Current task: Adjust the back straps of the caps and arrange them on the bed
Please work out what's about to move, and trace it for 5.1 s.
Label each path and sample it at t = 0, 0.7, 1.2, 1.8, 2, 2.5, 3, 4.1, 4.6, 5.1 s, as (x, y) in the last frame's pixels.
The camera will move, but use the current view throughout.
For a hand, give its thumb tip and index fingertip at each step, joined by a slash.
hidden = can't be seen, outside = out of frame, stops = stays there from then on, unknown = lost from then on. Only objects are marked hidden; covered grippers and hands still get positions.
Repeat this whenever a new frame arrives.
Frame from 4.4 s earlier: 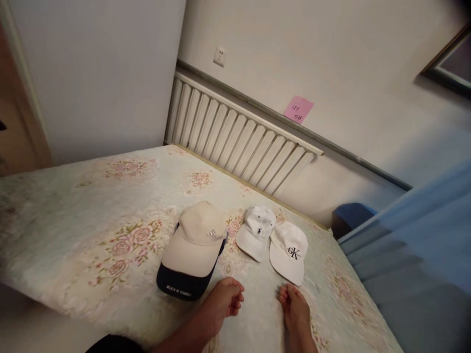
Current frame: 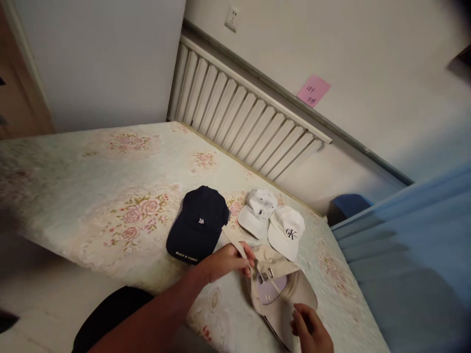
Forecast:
beige baseball cap: (278, 289) (274, 281) (271, 285) (269, 288) (268, 289) (266, 288) stops
left hand: (251, 266)/(253, 259) (247, 241)/(250, 248) (256, 277)/(256, 278) (259, 279)/(254, 283) (259, 278)/(256, 282) (259, 273)/(256, 278) (260, 275)/(256, 279) (257, 276)/(255, 280) (255, 275)/(256, 277) (256, 277)/(256, 276)
right hand: (294, 311)/(295, 309) (256, 284)/(261, 271) (271, 281)/(270, 277) (276, 272)/(276, 281) (273, 269)/(273, 281) (271, 271)/(271, 280) (270, 271)/(269, 279) (267, 272)/(266, 280) (266, 275)/(264, 280) (268, 274)/(267, 285)

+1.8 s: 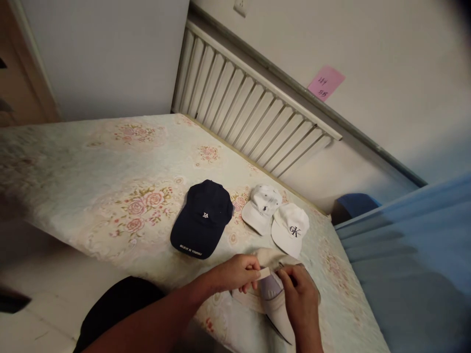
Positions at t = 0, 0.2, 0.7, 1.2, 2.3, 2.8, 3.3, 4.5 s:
right hand: (280, 268)/(280, 277) (277, 265)/(277, 277) (275, 267)/(274, 276) (273, 267)/(273, 275) (270, 268)/(269, 276) (269, 271)/(267, 276) (271, 270)/(270, 281) (267, 268)/(267, 267)

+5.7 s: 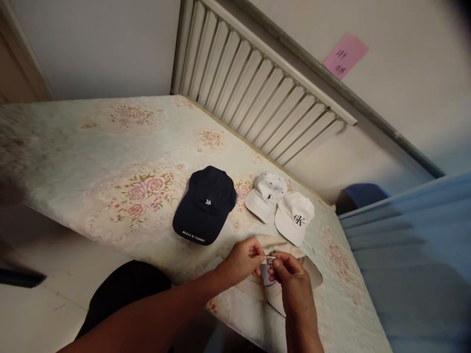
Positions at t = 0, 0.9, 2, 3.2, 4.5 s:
beige baseball cap: (271, 274) (270, 273) (270, 275) (275, 270) (275, 264)
left hand: (262, 258)/(262, 256) (265, 259)/(262, 256) (264, 261)/(264, 256) (256, 245)/(255, 248) (251, 271)/(245, 242)
right hand: (273, 259)/(272, 257) (272, 260)/(270, 257) (269, 261)/(268, 258) (294, 261)/(291, 265) (284, 265)/(287, 264)

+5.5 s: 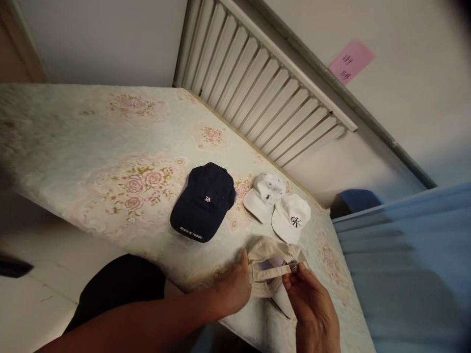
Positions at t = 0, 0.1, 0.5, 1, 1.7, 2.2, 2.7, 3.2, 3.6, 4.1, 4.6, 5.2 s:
right hand: (298, 263)/(300, 262) (298, 262)/(300, 262) (297, 264)/(298, 264) (297, 264)/(299, 264) (291, 264)/(292, 264) (291, 264)/(292, 265) (290, 264)/(292, 265) (287, 264)/(288, 263) (283, 265)/(284, 263) (278, 266)/(277, 267) stops

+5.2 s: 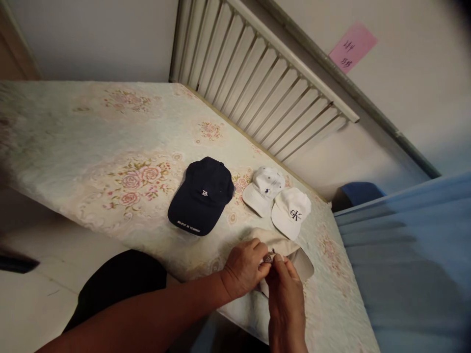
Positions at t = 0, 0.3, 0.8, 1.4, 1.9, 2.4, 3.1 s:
left hand: (264, 259)/(264, 260) (262, 261)/(264, 261) (261, 264)/(264, 260) (262, 265)/(264, 259) (261, 266)/(263, 260) (263, 271)/(264, 266) (252, 244)/(251, 241)
right hand: (276, 256)/(274, 257) (269, 256)/(272, 256) (271, 256)/(275, 254) (275, 256)/(277, 252) (284, 265)/(286, 260) (295, 291)/(298, 290) (305, 285)/(302, 280)

